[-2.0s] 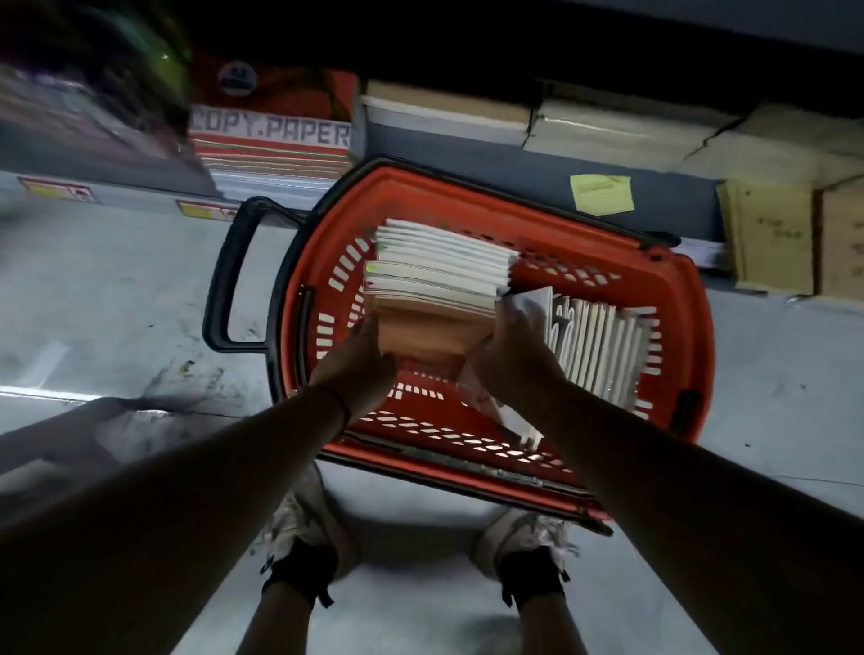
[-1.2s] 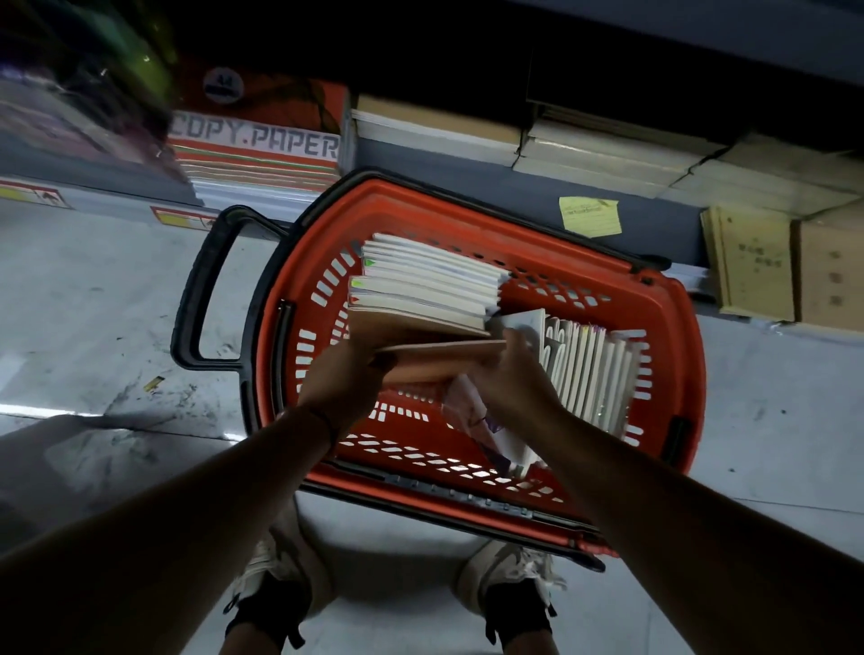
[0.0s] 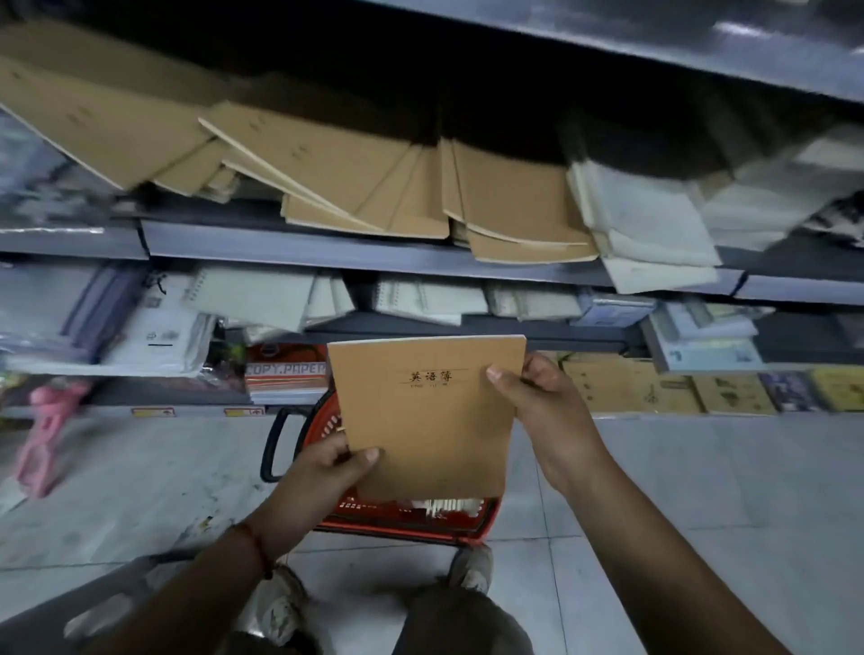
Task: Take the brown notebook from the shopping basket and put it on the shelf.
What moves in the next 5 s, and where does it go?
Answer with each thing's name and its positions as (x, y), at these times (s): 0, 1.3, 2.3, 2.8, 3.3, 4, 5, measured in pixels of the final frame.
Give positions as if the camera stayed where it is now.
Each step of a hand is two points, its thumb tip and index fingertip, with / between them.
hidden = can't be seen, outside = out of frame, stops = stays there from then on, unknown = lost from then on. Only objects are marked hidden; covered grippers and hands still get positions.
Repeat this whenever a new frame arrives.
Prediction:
brown notebook: (425, 419) (505, 164) (518, 171) stops
brown notebook: (370, 457) (370, 457) (370, 457) (370, 457) (371, 456) (381, 466) (400, 422)
left hand: (374, 449)/(386, 433) (460, 176)/(452, 162) (394, 343)/(389, 350) unknown
right hand: (492, 369)/(488, 364) (550, 219)/(551, 188) (468, 351)/(449, 341) unknown

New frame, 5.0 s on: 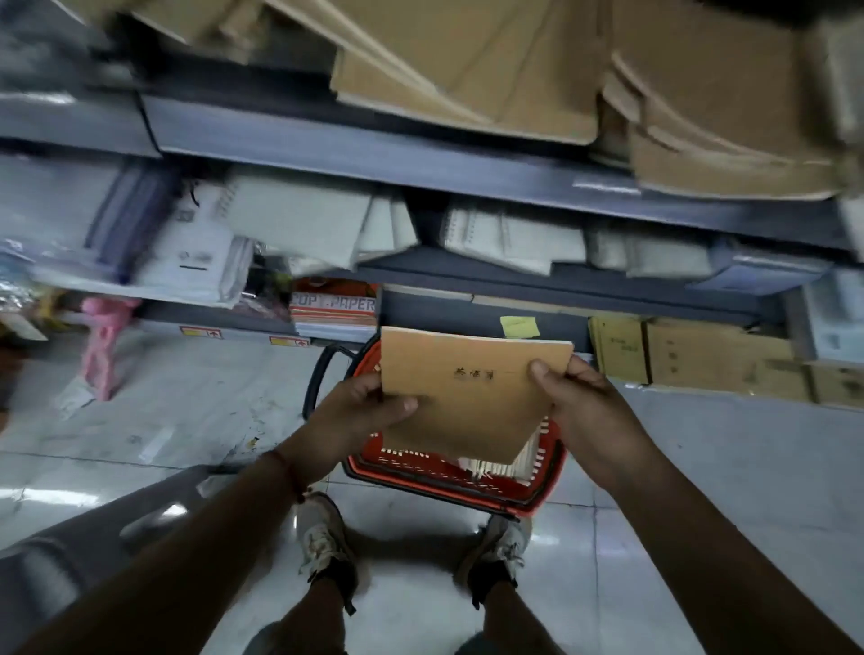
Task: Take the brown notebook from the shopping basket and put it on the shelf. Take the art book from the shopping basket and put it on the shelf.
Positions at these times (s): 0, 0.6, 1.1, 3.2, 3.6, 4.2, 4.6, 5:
brown notebook: (468, 397) (781, 445) hidden hidden hidden hidden hidden hidden
pagoda cover book: (416, 408) (416, 408) (416, 408) (416, 408) (416, 408) (422, 407) (424, 415) (434, 417)
left hand: (415, 400)/(425, 374) (479, 417)/(479, 384) (622, 247)/(626, 237) (376, 446)/(373, 424) unknown
right hand: (533, 363)/(518, 357) (770, 326)/(727, 303) (775, 333)/(751, 309) (515, 472)/(514, 433) (437, 459)/(446, 443) (436, 418)/(439, 397) (438, 419)/(443, 414) (455, 416)/(454, 387)

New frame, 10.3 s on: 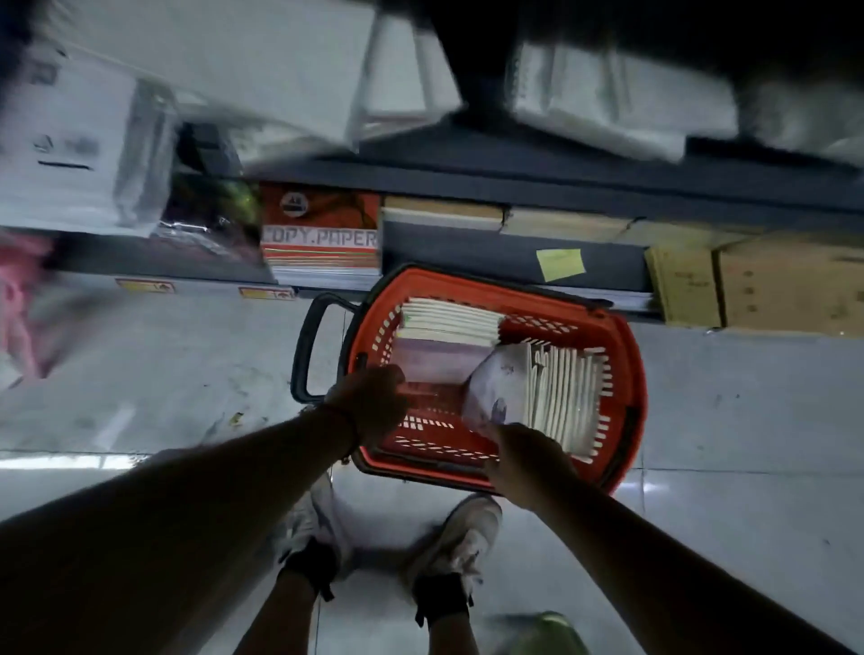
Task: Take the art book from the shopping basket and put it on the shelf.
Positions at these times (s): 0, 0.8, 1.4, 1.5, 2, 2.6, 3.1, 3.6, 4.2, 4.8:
university library cover book: (436, 362) (448, 372) (460, 384) (465, 378) hidden hidden hidden hidden hidden hidden
left hand: (405, 396)/(403, 373) (421, 373)/(420, 368) (428, 370)/(429, 366) (431, 358)/(429, 349) unknown
right hand: (492, 462)/(487, 427) (485, 370)/(480, 341) (495, 374)/(500, 362) (504, 377)/(506, 353) unknown

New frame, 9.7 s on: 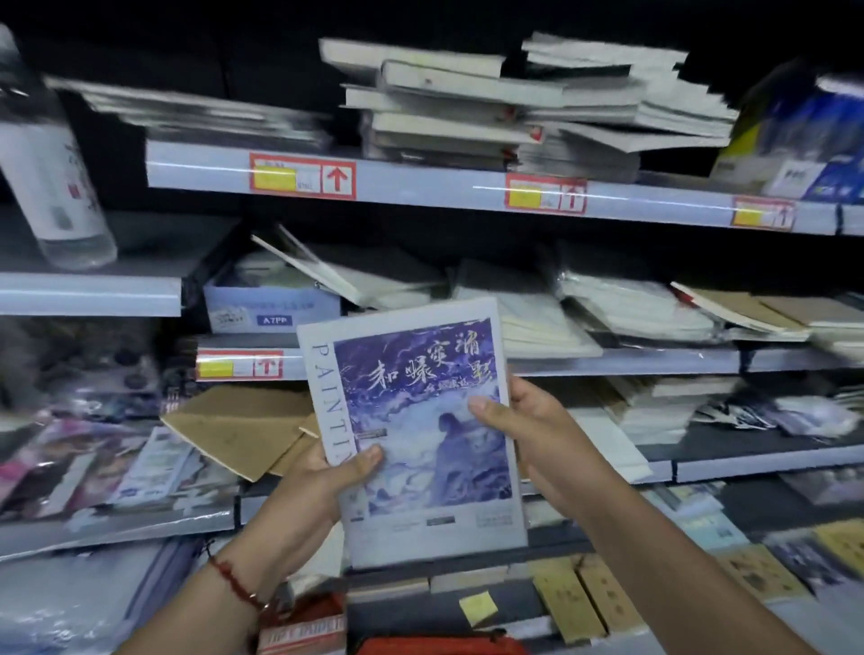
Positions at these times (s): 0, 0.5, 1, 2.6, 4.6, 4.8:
purple painting art book: (419, 432) (428, 360) (421, 214) (457, 51) hidden hidden
left hand: (393, 464)/(389, 434) (403, 408)/(390, 387) (365, 260)/(374, 246) (392, 51)/outside outside outside
right hand: (470, 403)/(462, 386) (484, 369)/(476, 347) (489, 236)/(481, 181) (528, 81)/(515, 35) outside outside

